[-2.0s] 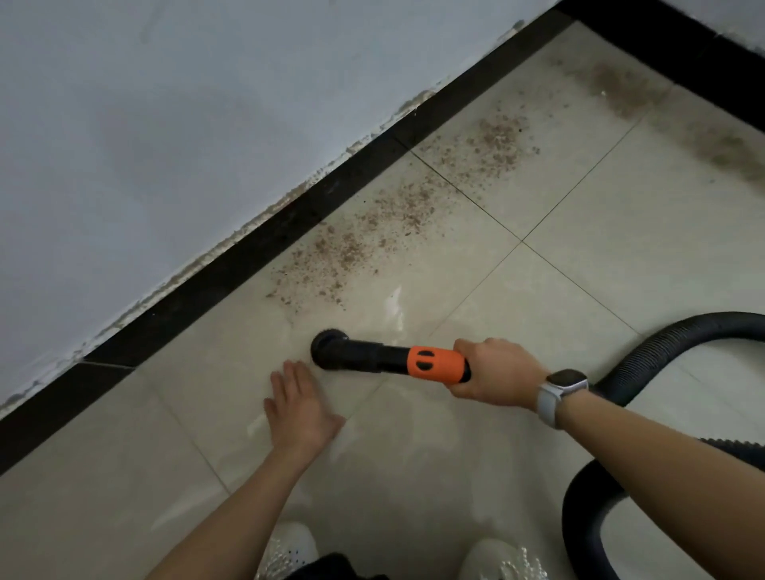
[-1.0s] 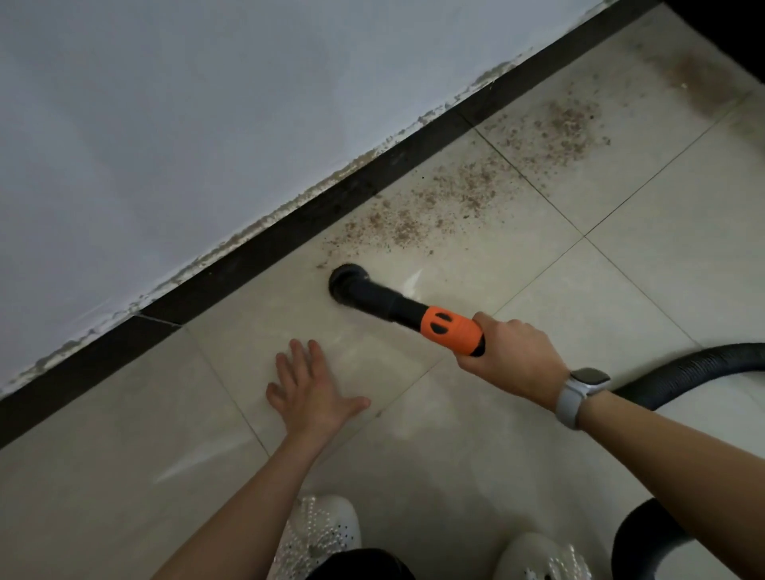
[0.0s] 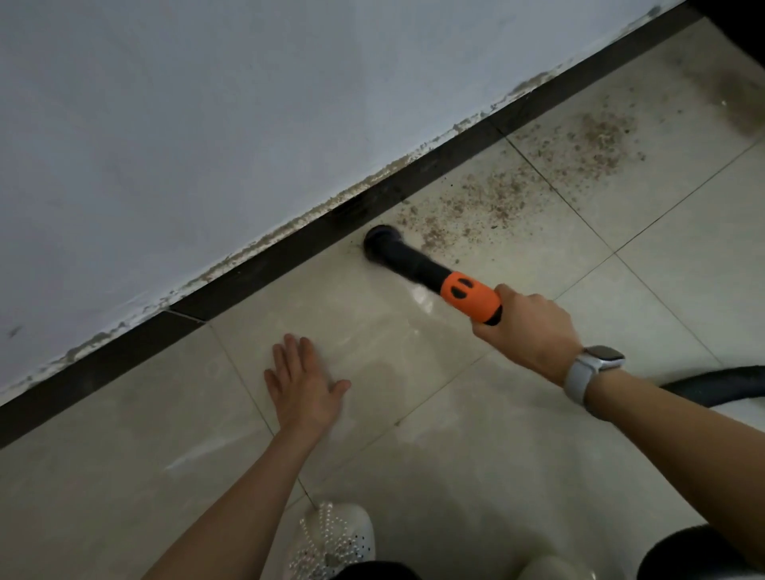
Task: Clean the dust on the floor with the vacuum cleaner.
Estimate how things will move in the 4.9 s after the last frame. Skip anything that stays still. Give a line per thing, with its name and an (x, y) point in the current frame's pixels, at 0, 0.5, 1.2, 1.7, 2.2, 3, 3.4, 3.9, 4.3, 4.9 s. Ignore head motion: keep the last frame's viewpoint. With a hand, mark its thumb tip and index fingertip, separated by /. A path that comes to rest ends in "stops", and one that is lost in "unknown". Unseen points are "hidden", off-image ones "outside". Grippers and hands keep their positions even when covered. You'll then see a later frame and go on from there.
black vacuum hose wand with orange collar and round brush: (470, 297) (488, 258) (460, 275) (452, 281) (443, 323) (512, 325) (608, 332) (547, 322) (482, 326) (516, 299)
left hand: (343, 373)/(299, 335) (342, 373)/(298, 335) (342, 373)/(298, 334) (344, 374)/(298, 334) (294, 375)/(301, 350) (393, 373)/(372, 318) (391, 376)/(369, 320) (420, 328)/(417, 338) (464, 288)/(448, 290) (507, 270)/(481, 279)
right hand: (473, 313)/(491, 301) (491, 275)/(511, 267) (463, 291)/(479, 281) (459, 299)/(475, 294) (446, 344)/(461, 336) (517, 341)/(534, 330) (600, 353)/(617, 349) (552, 339)/(571, 335) (483, 349)/(502, 337) (542, 348)/(572, 347)

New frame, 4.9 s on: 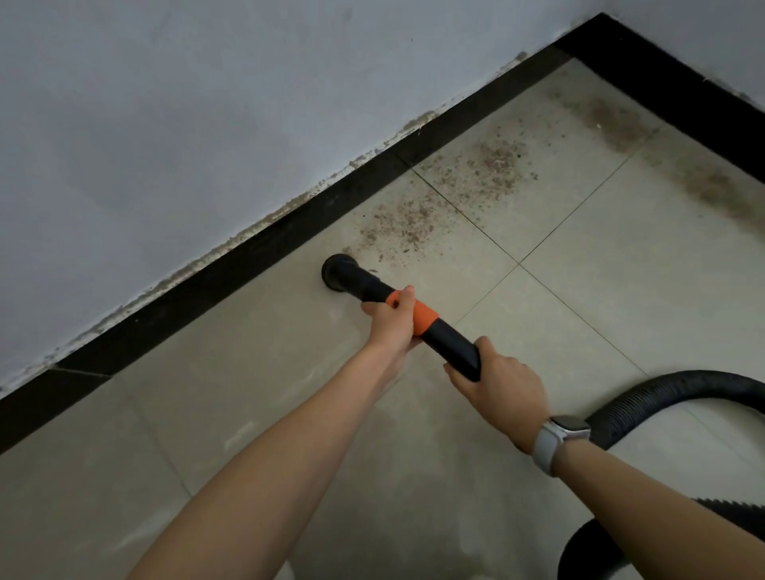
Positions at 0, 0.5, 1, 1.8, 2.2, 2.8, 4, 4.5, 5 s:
black vacuum hose wand with orange collar and round brush: (418, 316) (391, 401) (444, 442) (399, 405) (423, 387) (441, 457) (420, 311) (422, 283) (409, 287)
left hand: (406, 290)/(389, 301) (370, 376)/(340, 385) (419, 415)/(397, 429) (382, 383)/(372, 386) (286, 419)/(279, 423) (267, 431)/(236, 393) (401, 290)/(397, 304) (394, 262)/(382, 272) (378, 271)/(356, 280)
right hand: (444, 360)/(473, 356) (438, 439)/(447, 424) (502, 483)/(512, 469) (434, 425)/(442, 401) (434, 393)/(435, 369) (453, 456)/(439, 432) (438, 322)/(444, 306) (471, 310)/(481, 295) (442, 310)/(462, 301)

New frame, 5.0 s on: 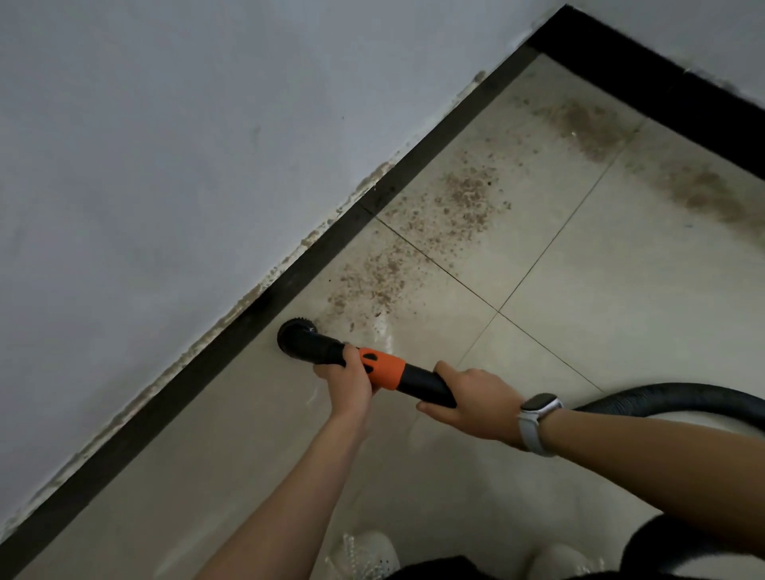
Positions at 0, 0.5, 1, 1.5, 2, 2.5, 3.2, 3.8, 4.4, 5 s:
black vacuum hose wand with orange collar and round brush: (381, 368) (416, 345) (395, 324) (401, 318) (387, 329) (433, 371) (480, 337) (502, 337) (549, 323) (543, 313)
left hand: (348, 351)/(329, 356) (381, 326)/(354, 333) (363, 310)/(350, 308) (361, 395)/(302, 361) (347, 404)/(299, 364) (347, 403)/(286, 373) (347, 404)/(299, 374) (378, 394)/(345, 356) (397, 403)/(360, 358) (396, 406)/(361, 358)
right hand: (415, 401)/(437, 385) (443, 380)/(468, 369) (424, 360)/(449, 350) (426, 355)/(449, 349) (417, 361)/(437, 347) (469, 395)/(490, 381) (514, 368)/(539, 364) (533, 372)/(556, 368) (576, 362)/(599, 363) (571, 349)/(596, 351)

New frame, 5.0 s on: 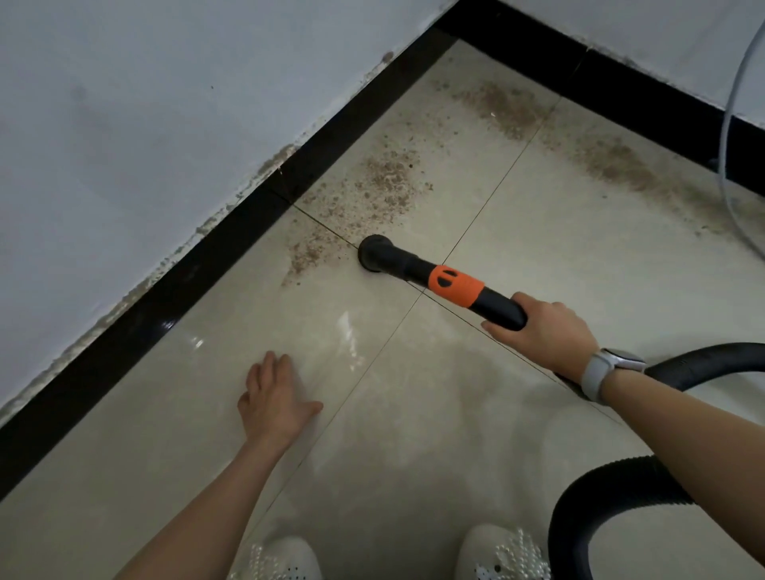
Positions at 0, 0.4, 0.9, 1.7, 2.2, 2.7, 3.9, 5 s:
black vacuum hose wand with orange collar and round brush: (455, 286) (363, 317) (387, 271) (348, 252) (346, 260) (385, 267) (431, 282) (454, 317)
left hand: (320, 399)/(281, 353) (319, 400)/(263, 355) (320, 400)/(257, 353) (320, 400)/(256, 353) (321, 400)/(258, 353) (320, 401)/(258, 352) (327, 402)/(312, 343) (392, 339)/(383, 293)
right hand: (483, 320)/(508, 320) (401, 341)/(426, 331) (413, 304)/(435, 301) (370, 288)/(394, 285) (373, 291)/(397, 285) (414, 303)/(438, 301) (461, 318)/(482, 316) (437, 325)/(440, 294)

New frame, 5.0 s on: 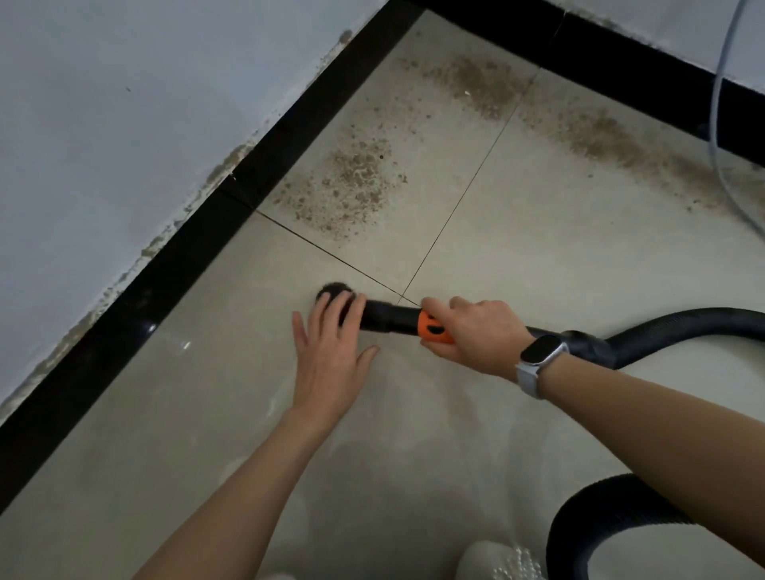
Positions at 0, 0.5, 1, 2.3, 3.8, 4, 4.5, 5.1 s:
black vacuum hose wand with orange collar and round brush: (435, 325) (482, 320) (466, 261) (349, 198) (437, 123) (440, 118) (389, 209) (390, 217)
left hand: (371, 353)/(357, 304) (336, 373)/(307, 327) (342, 286)/(315, 270) (310, 194)/(315, 209) (428, 93)/(399, 107) (433, 86)/(405, 102) (363, 185)/(321, 214) (366, 199)/(338, 221)
right hand: (417, 337)/(419, 301) (466, 326)/(481, 309) (462, 267)/(476, 253) (391, 192)/(394, 185) (458, 138)/(471, 130) (463, 136)/(474, 128) (425, 215)/(427, 205) (421, 229)/(431, 217)

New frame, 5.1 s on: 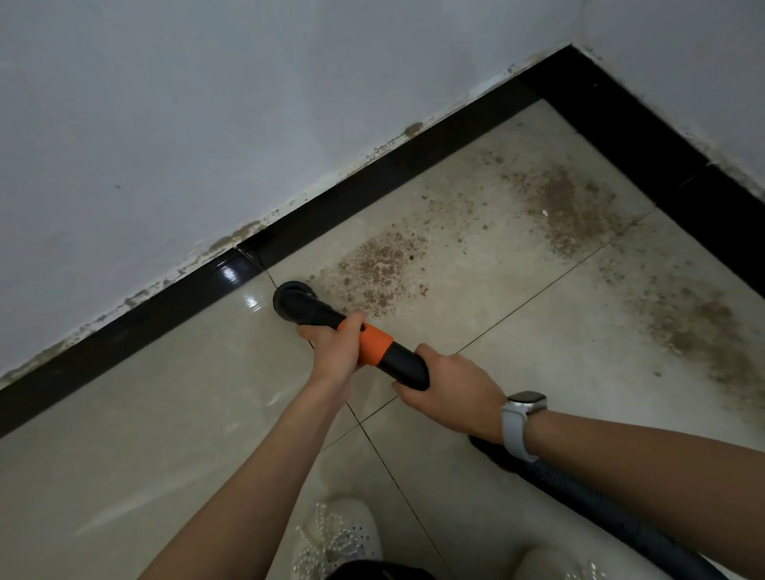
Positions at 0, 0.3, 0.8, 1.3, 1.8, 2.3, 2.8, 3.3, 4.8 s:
black vacuum hose wand with orange collar and round brush: (373, 344) (372, 326) (399, 320) (445, 298) (499, 250) (485, 242) (500, 241) (397, 340) (417, 377)
left hand: (360, 312)/(330, 318) (362, 296)/(328, 303) (392, 289)/(382, 295) (441, 264)/(431, 270) (503, 211)/(490, 220) (478, 208)/(466, 222) (499, 207)/(487, 218) (383, 305)/(368, 312) (388, 345)/(385, 353)
right hand: (392, 380)/(412, 367) (389, 362)/(410, 353) (419, 355)/(438, 348) (458, 334)/(478, 330) (500, 287)/(522, 288) (494, 273)/(514, 270) (501, 280)/(519, 278) (392, 364)/(408, 334) (412, 400)/(434, 373)

